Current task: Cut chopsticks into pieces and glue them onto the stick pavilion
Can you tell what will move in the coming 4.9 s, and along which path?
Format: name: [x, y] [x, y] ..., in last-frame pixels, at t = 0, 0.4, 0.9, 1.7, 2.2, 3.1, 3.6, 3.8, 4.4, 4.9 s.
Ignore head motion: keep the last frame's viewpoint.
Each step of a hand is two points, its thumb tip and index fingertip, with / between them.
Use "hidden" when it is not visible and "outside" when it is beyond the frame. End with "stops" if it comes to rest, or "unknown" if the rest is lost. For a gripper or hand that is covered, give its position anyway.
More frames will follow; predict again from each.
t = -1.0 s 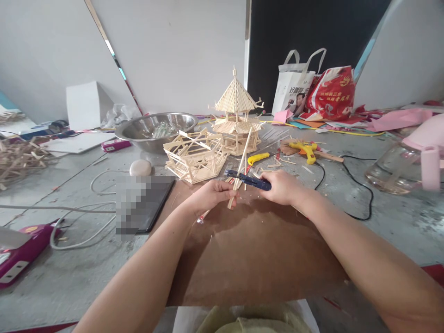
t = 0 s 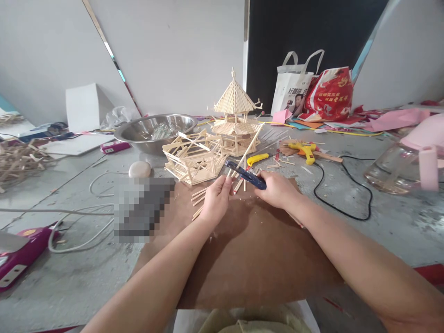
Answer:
blue ratchet cutter: [248, 175] [251, 172] [248, 176] [248, 178] [246, 178] [242, 178] [243, 179] [243, 179] [248, 181] [257, 173]
bamboo chopstick: [249, 147] [252, 147] [248, 150] [255, 146] [251, 146] [244, 153] [243, 155] [242, 155] [255, 152] [253, 152]
left hand: [232, 179]/[234, 189] [216, 186]/[217, 191] [236, 182]/[235, 180] [237, 178]/[242, 184] [236, 178]/[240, 180] [237, 182]/[238, 190] stops
right hand: [257, 188]/[258, 183] [262, 184]/[263, 181] [258, 188]/[259, 183] [257, 191]/[251, 178] [255, 190]/[254, 185] [249, 179]/[259, 187] [249, 178]/[259, 187] [249, 179]/[259, 187] [255, 190]/[250, 173] [265, 181]/[259, 165]

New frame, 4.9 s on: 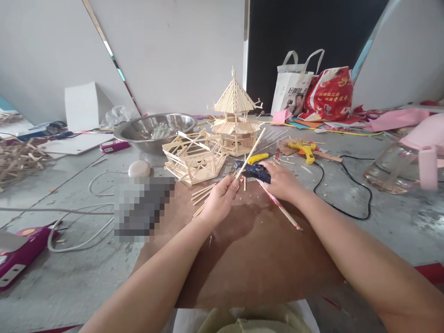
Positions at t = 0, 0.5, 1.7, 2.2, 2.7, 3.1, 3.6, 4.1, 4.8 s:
blue ratchet cutter: [257, 173] [274, 171] [282, 174] stops
bamboo chopstick: [253, 152] [257, 168] [248, 190] [248, 189] [249, 186] [255, 176] [248, 183] stops
short chopstick piece: hidden hidden hidden hidden hidden [234, 180] [237, 181] [239, 182] [242, 189]
left hand: [238, 183]/[240, 190] [236, 186]/[234, 195] [241, 192]/[238, 195] [242, 192]/[237, 197] [245, 191]/[241, 199] [234, 184]/[235, 188] [242, 188]/[240, 188] [243, 187]/[243, 188] [246, 191]/[247, 187]
right hand: [265, 181]/[259, 164] [269, 173]/[281, 166] [249, 189]/[256, 193] [247, 189]/[257, 194] [248, 188]/[258, 194] [257, 179]/[258, 183] [250, 186]/[246, 185] [247, 185]/[243, 184] [243, 193]/[243, 198]

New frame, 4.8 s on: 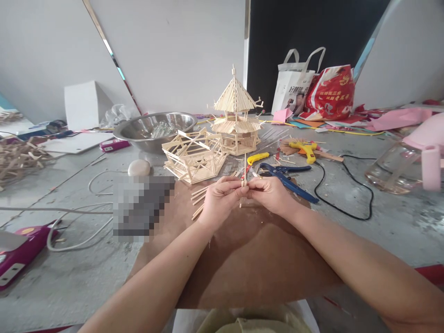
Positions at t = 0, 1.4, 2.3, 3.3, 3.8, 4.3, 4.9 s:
blue ratchet cutter: [282, 175] [278, 173] [266, 163] [261, 169] [258, 172] stops
bamboo chopstick: [246, 184] [234, 172] [219, 166] [230, 168] stops
short chopstick piece: [242, 189] [236, 176] [224, 166] [237, 172] [238, 175] stops
left hand: [246, 191]/[247, 186] [236, 182]/[236, 191] [227, 173]/[228, 181] [232, 179]/[231, 186] [232, 182]/[229, 190] [234, 182]/[234, 191] [235, 182]/[233, 190]
right hand: [243, 192]/[243, 198] [285, 183]/[286, 177] [260, 180]/[255, 178] [262, 179]/[260, 168] [262, 181]/[258, 170] [259, 185]/[256, 174] [261, 182]/[263, 175]

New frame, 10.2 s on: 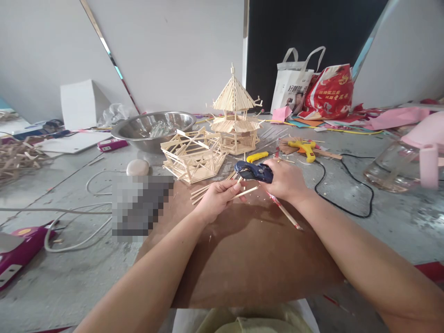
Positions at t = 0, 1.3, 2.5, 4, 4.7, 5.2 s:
blue ratchet cutter: [256, 172] [265, 166] [262, 168] [276, 170] stops
bamboo chopstick: [246, 192] [242, 188] [248, 187] [232, 182] [238, 177] [245, 175]
short chopstick piece: [239, 180] [238, 175] [245, 210] [238, 188] [189, 173] hidden
left hand: [242, 185]/[249, 188] [241, 183]/[245, 191] [254, 198]/[251, 207] [243, 186]/[241, 189] [203, 187]/[201, 186] [199, 192]/[202, 193]
right hand: [260, 178]/[263, 168] [252, 181]/[253, 177] [251, 185]/[251, 180] [243, 194]/[240, 194] [250, 185]/[250, 188] [253, 181]/[250, 177]

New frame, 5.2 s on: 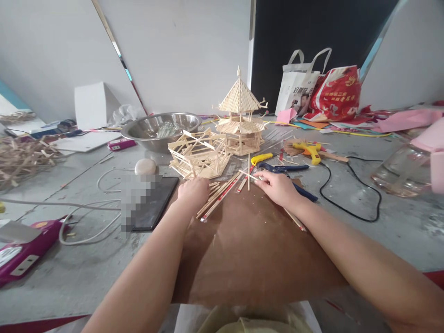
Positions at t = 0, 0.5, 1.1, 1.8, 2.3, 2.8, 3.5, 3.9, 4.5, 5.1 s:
bamboo chopstick: [250, 176] [252, 180] [255, 185] [253, 192] [253, 192] [253, 189] [251, 186] stops
short chopstick piece: hidden [227, 175] [248, 188] [246, 191] [247, 191] [249, 191] [249, 188] stops
left hand: [205, 192]/[207, 192] [227, 185]/[229, 186] [251, 200]/[251, 205] [249, 201]/[247, 204] [250, 202]/[248, 204] [253, 200]/[254, 202] stops
right hand: [257, 182]/[254, 178] [263, 171]/[258, 174] [253, 184]/[253, 187] [252, 186]/[256, 190] [253, 190]/[254, 195] stops

